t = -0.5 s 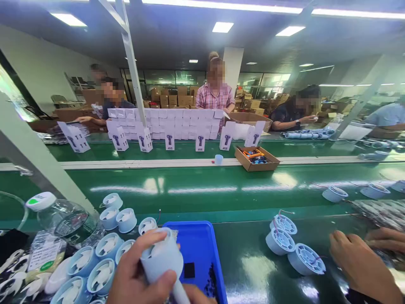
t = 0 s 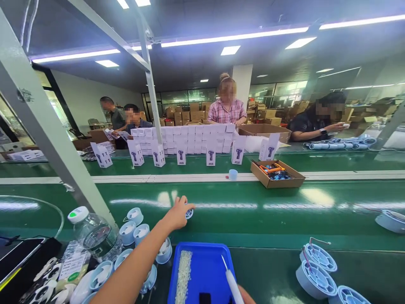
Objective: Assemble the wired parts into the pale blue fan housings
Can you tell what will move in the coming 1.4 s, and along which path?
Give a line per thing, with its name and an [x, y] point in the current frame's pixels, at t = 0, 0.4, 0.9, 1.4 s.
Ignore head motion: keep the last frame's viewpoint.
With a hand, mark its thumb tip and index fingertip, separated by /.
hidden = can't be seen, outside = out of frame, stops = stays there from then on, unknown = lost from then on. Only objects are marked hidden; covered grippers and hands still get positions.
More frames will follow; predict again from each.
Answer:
pale blue fan housing: [135, 216] [135, 225] [136, 238] [116, 274]
white electric screwdriver: [202, 289] [207, 262] [201, 264] [230, 290]

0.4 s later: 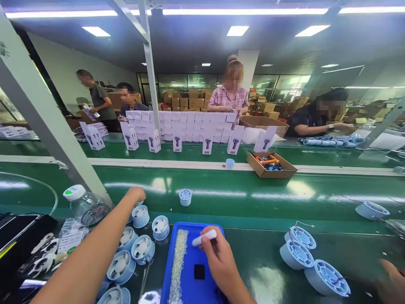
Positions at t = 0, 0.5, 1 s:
pale blue fan housing: [132, 203] [130, 217] [112, 249]
white electric screwdriver: [204, 238] [198, 240] [224, 261]
right hand: [205, 236]/[203, 240] [198, 236]/[197, 240] [221, 255]/[220, 258]

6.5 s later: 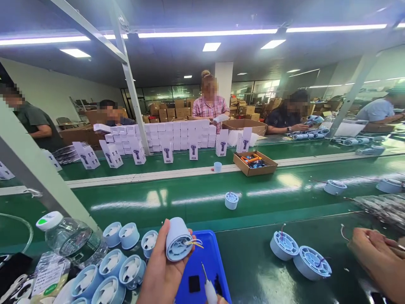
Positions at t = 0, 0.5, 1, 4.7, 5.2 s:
pale blue fan housing: [178, 240] [186, 252] [202, 268] outside outside
white electric screwdriver: [210, 291] hidden hidden [235, 274] [235, 274]
left hand: [174, 222]/[180, 224] [177, 234]/[187, 238] [195, 245]/[206, 251] [233, 281]/[240, 294] unknown

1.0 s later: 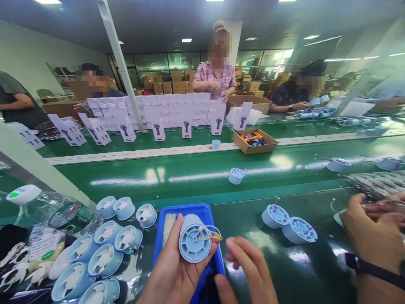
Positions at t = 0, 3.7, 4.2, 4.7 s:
pale blue fan housing: [194, 239] [243, 287] [236, 295] [253, 303]
left hand: [187, 218]/[198, 223] [224, 249]/[230, 260] unknown
right hand: [220, 273]/[223, 241] [323, 227]/[309, 215] [320, 207]/[322, 216] [320, 203]/[312, 200]

